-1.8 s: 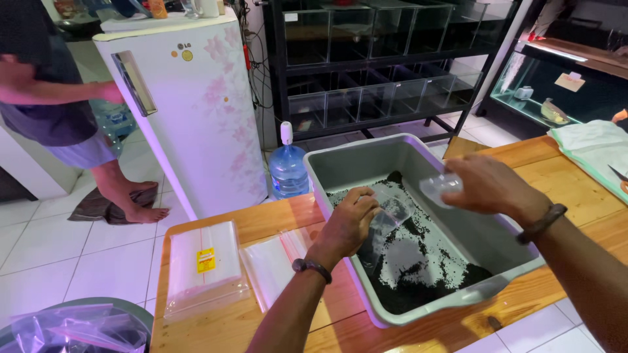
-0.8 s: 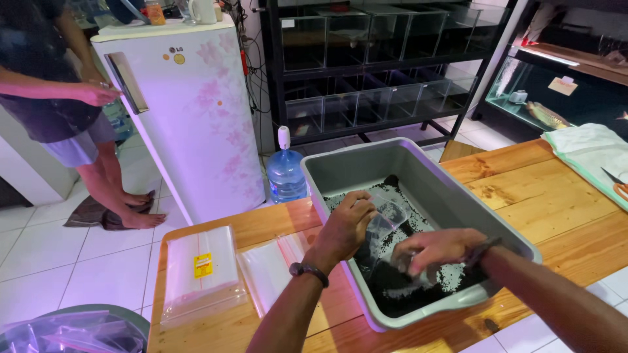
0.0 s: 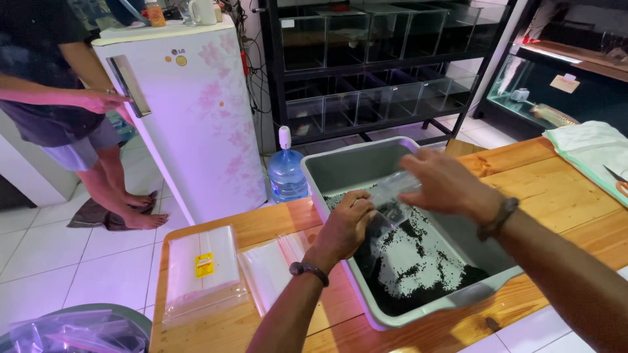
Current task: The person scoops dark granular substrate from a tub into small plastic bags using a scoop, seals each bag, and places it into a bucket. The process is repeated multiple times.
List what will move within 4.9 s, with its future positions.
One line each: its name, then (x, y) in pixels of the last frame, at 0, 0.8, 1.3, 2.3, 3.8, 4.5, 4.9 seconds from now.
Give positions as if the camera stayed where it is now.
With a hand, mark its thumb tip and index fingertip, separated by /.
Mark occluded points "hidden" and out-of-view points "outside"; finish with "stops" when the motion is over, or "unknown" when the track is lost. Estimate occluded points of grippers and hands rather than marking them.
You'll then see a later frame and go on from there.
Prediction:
clear plastic scoop cup: (396, 188) (402, 290) (416, 240) (419, 226) (424, 197) (442, 213) (399, 291)
right hand: (398, 202)/(402, 172) (400, 296)/(398, 289) (428, 244)/(414, 246) (419, 238)/(420, 220) (427, 198)/(423, 194) (444, 220)/(444, 205) (410, 301)/(405, 286)

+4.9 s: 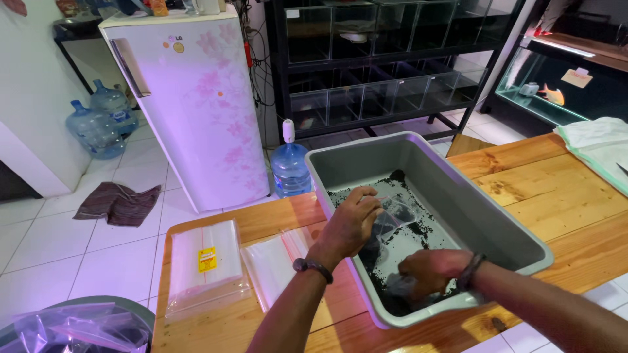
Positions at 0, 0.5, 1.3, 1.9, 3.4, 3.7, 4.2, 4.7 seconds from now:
clear plastic scoop cup: (402, 287) (402, 272) (429, 183) (394, 280) (397, 193) (445, 205) (465, 271) (465, 271)
left hand: (382, 212)/(383, 207) (383, 210)/(382, 209) (380, 207)/(379, 207) (368, 201)/(369, 201) (378, 204)/(378, 207) (375, 204)/(377, 204) (385, 210)/(378, 205) (383, 196)/(382, 194)
right hand: (413, 298)/(409, 282) (410, 277)/(401, 273) (428, 196)/(444, 169) (403, 288)/(388, 262) (409, 203)/(391, 172) (443, 222)/(450, 192) (386, 229)/(381, 218) (382, 237)/(384, 240)

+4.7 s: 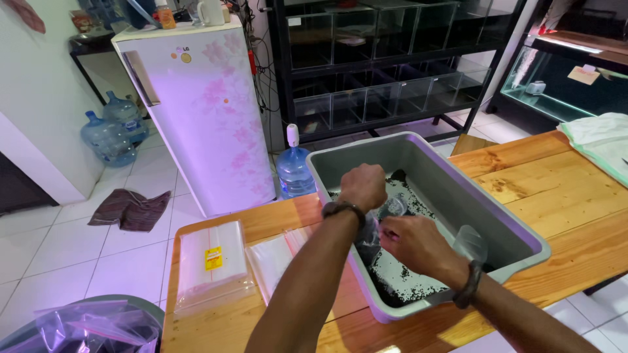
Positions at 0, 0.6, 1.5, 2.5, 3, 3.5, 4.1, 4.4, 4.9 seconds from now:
clear zip bag of dark substrate: (375, 227) (383, 205) (264, 257) (254, 293) (253, 293) (250, 296) (253, 293) (257, 291) (265, 297)
left hand: (380, 195)/(379, 193) (353, 157)/(361, 166) (237, 200)/(243, 208) (240, 269)/(242, 267) (257, 266)/(257, 257) (265, 268)/(266, 261) (241, 270)/(244, 263) (241, 267)/(246, 260) (246, 287)/(248, 284)
right hand: (379, 234)/(380, 237) (425, 179)/(426, 184) (322, 198)/(324, 199) (297, 253)/(285, 256) (278, 257)/(294, 229) (267, 267)/(261, 263) (288, 258)/(291, 251) (306, 256)/(310, 249) (293, 276)/(297, 283)

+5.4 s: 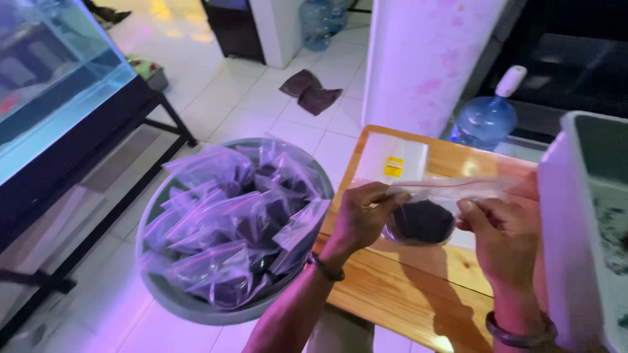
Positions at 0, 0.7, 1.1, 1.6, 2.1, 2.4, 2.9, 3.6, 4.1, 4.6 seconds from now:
clear zip bag of dark substrate: (424, 213) (261, 170) (234, 171) (246, 204) (238, 205) stops
left hand: (407, 196)/(390, 213) (243, 157)/(243, 162) (229, 167)/(225, 183) (228, 196)/(229, 197) (221, 178)/(219, 174) (278, 175)/(277, 171) (400, 184)/(400, 180) (478, 209)/(479, 204) (463, 207)/(463, 204) (463, 208)/(463, 206)
right hand: (464, 201)/(461, 216) (296, 150)/(296, 151) (261, 154)/(264, 157) (262, 187)/(266, 188) (271, 181)/(272, 182) (311, 172)/(311, 173) (411, 182)/(409, 181) (506, 211)/(501, 209) (496, 210)/(492, 208) (494, 210)/(491, 208)

